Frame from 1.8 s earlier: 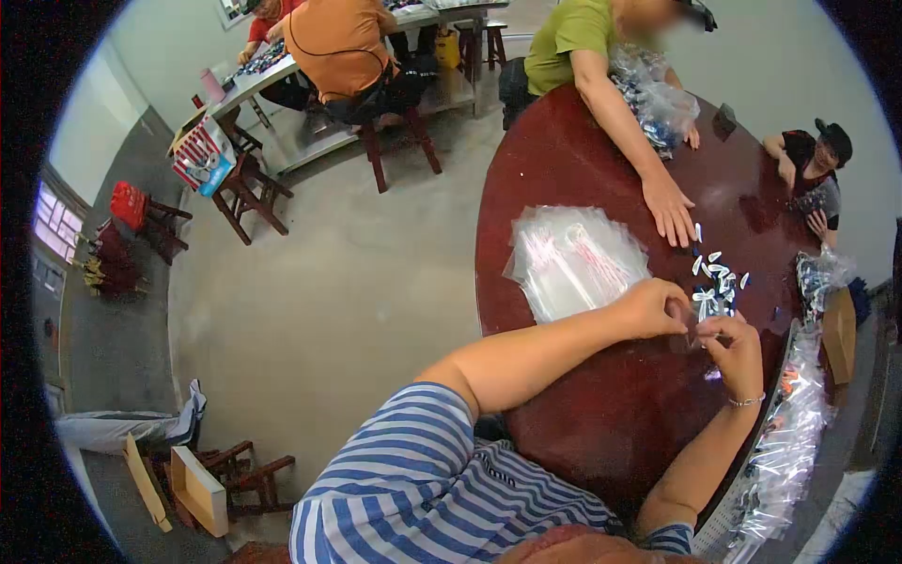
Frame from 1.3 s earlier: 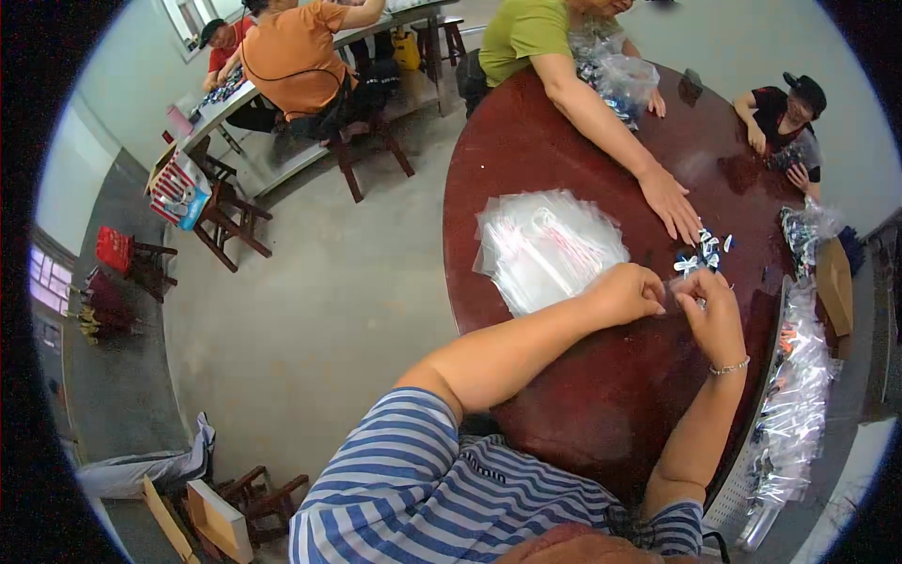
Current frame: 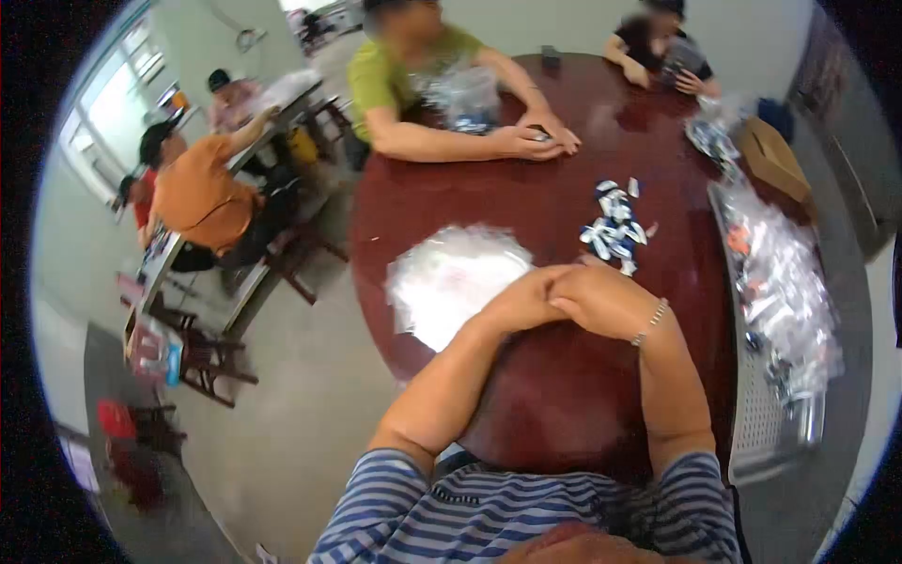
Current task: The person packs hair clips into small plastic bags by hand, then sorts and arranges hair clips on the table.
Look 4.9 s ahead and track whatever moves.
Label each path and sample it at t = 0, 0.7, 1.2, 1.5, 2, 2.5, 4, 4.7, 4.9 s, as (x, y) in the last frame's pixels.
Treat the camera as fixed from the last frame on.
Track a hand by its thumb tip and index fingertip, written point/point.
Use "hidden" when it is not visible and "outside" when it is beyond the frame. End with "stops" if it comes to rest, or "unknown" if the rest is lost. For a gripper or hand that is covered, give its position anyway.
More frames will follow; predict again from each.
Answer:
small clear plastic bag: hidden hidden (558, 258) (551, 253) (548, 248) (538, 237) (541, 243) (498, 213) (451, 204)
left hand: (580, 314)/(591, 279) (578, 319)/(587, 299) (574, 293)/(574, 274) (570, 280)/(567, 263) (566, 274)/(564, 259) (559, 263)/(555, 250) (561, 266)/(557, 254) (526, 233)/(522, 224) (481, 212)/(476, 205)
right hand: (555, 306)/(556, 305) (557, 304)/(553, 299) (646, 231)/(644, 213) (630, 261)/(639, 235) (628, 220)/(633, 207) (621, 197)/(622, 194) (586, 213)/(582, 203) (598, 243)/(593, 238) (578, 233)/(573, 225)

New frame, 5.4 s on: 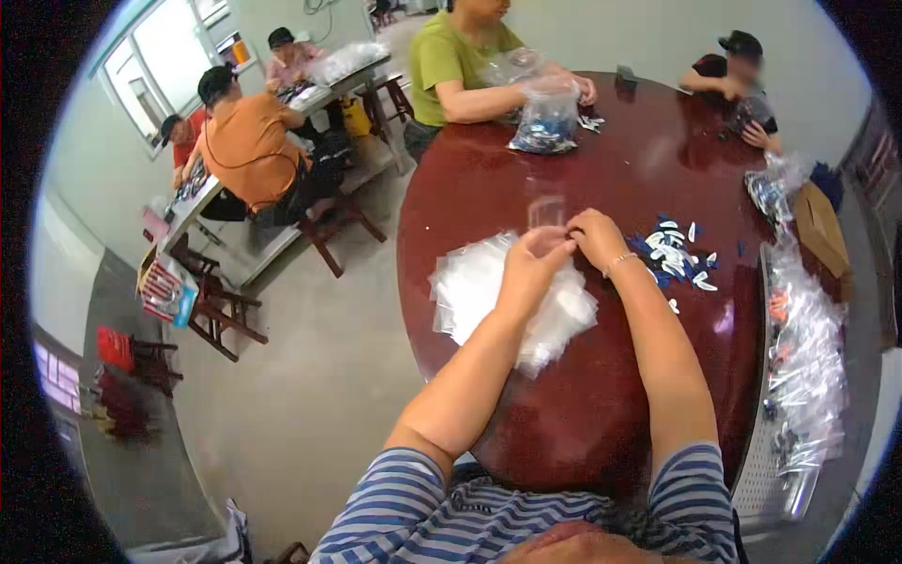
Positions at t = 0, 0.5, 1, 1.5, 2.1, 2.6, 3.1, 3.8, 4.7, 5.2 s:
small clear plastic bag: (547, 226) (599, 264) (599, 264) (602, 271) (604, 274) (601, 271) (598, 262) (579, 252) stops
dark hair clip: (568, 228) (619, 244) hidden hidden hidden hidden hidden hidden hidden hidden
dark hair clip: (627, 285) (627, 285) (627, 285) (627, 285) (627, 285) (627, 285) (627, 285) (627, 285) (627, 285) (615, 266)
left hand: (567, 243)/(561, 232) (605, 293)/(604, 269) (612, 299)/(610, 277) (613, 304)/(612, 282) (613, 307)/(613, 285) (614, 304)/(613, 286) (613, 297)/(611, 282) (594, 259)/(602, 260) (602, 271)/(600, 264) (599, 270)/(597, 263)
right hand: (573, 235)/(569, 230) (634, 255)/(629, 239) (705, 233)/(702, 227) (699, 264)/(701, 254) (673, 250)/(675, 238) (655, 236)/(657, 234) (639, 243)/(637, 235) (634, 244)/(641, 235) (635, 288)/(640, 282) (626, 289)/(605, 274)

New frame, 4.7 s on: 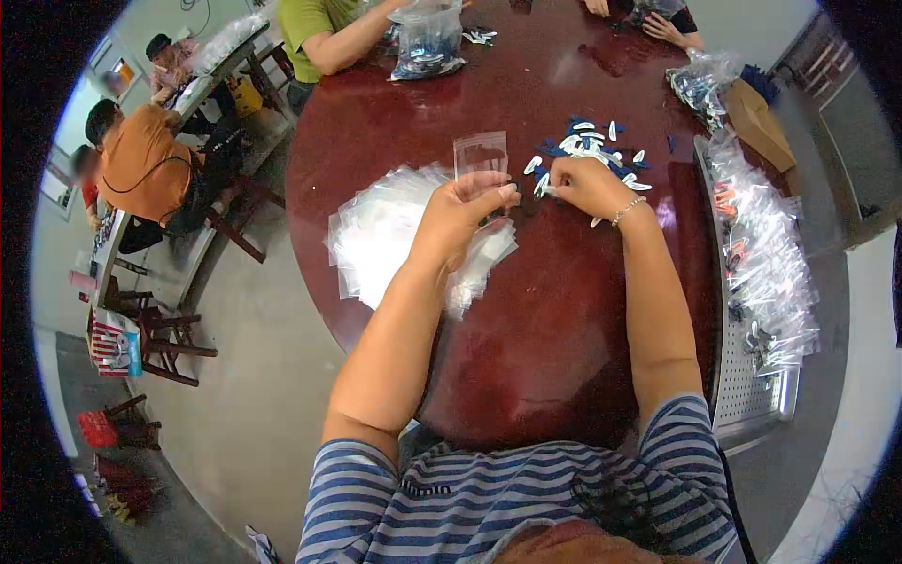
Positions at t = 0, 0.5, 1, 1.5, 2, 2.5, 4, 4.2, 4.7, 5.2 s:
small clear plastic bag: (482, 168) (478, 164) (481, 166) (494, 169) (499, 183) (507, 190) (505, 173) (502, 155) (513, 151) (515, 152)
dark hair clip: (524, 217) (514, 179) (520, 166) (526, 153) (519, 161) hidden hidden hidden hidden hidden
left hand: (507, 187)/(505, 180) (503, 186)/(501, 179) (506, 192)/(505, 182) (516, 201)/(514, 190) (526, 218)/(522, 197) (529, 223)/(528, 200) (525, 203)/(524, 207) (521, 198)/(523, 198) (518, 198)/(520, 188) (519, 197)/(524, 196)
right hand: (555, 199)/(559, 192) (544, 202)/(516, 190) (519, 192)/(524, 188) (534, 159)/(536, 151) (534, 170)/(523, 157) (520, 166)/(512, 145) (522, 175)/(522, 175) (515, 174)/(521, 172) (517, 174)/(515, 167) (518, 176)/(514, 174)

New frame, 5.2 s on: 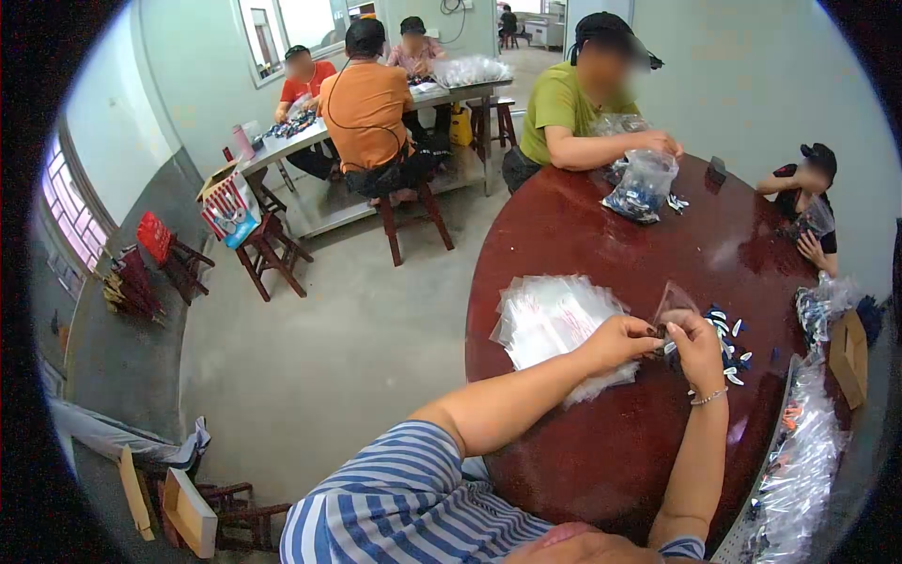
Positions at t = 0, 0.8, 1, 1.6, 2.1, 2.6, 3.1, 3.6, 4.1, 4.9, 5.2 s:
small clear plastic bag: (674, 310) (676, 309) (676, 307) (685, 311) (720, 392) outside (773, 560) hidden hidden hidden hidden
pile of blue and white hair clips: (724, 343) (724, 343) (724, 343) (724, 343) (724, 343) (724, 343) (724, 343) (724, 343) (724, 343) (701, 343) (716, 344)
left hand: (661, 343)/(662, 344) (660, 340)/(655, 347) (662, 348)/(655, 354) (659, 354)/(654, 352) (660, 384)/(661, 377) (663, 378)/(667, 375) (656, 374)/(661, 370) (655, 365)/(659, 352) (665, 400)/(674, 384) (658, 395)/(666, 377) (657, 401)/(666, 383)
right hand: (667, 328)/(665, 325) (665, 325)/(665, 329) (667, 325)/(666, 325) (675, 321)/(673, 324) (712, 409)/(713, 401) outside/(766, 563) outside/(777, 563) (682, 477)/(727, 459) (749, 364)/(766, 365) (654, 339)/(678, 313) (696, 326)/(704, 316)

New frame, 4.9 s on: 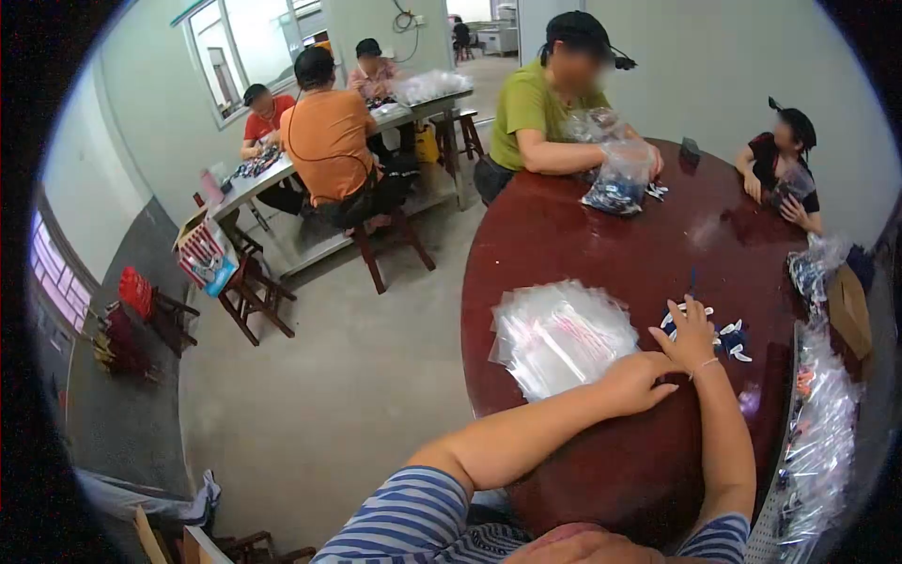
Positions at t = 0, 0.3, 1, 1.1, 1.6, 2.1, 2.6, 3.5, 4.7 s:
pile of blue and white hair clips: (705, 329) (719, 326) (715, 311) (715, 311) (715, 311) (715, 311) (708, 303) (708, 294) (708, 294)
right hand: (657, 333)/(677, 303) (696, 312)/(702, 300) (745, 288)/(743, 288) (741, 316)/(742, 316) (708, 373)/(711, 367) (713, 373)/(719, 368) (710, 328)/(736, 310) (748, 288)/(746, 287) (743, 339)/(744, 336)

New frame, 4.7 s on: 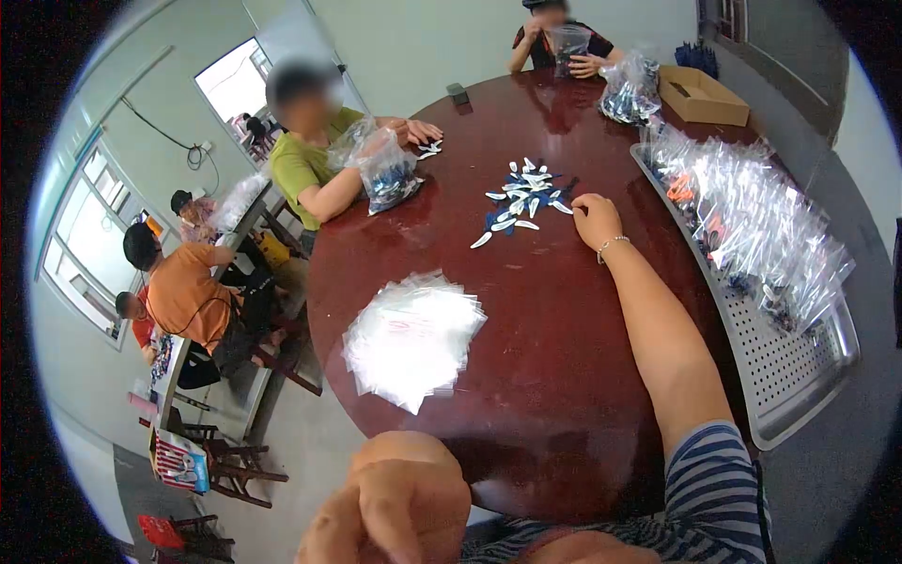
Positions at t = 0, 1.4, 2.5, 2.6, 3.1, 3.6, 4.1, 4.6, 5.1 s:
left hand: outside outside (426, 555)/(449, 528) (429, 553)/(452, 526) (422, 534)/(445, 507) (431, 536)/(472, 506) (411, 538)/(451, 501) (425, 515)/(459, 480) (429, 536)/(468, 507)
right hand: (576, 207)/(577, 204) (575, 214)/(576, 207) (532, 258)/(530, 223) (532, 257)/(530, 223) (533, 251)/(530, 223) stops

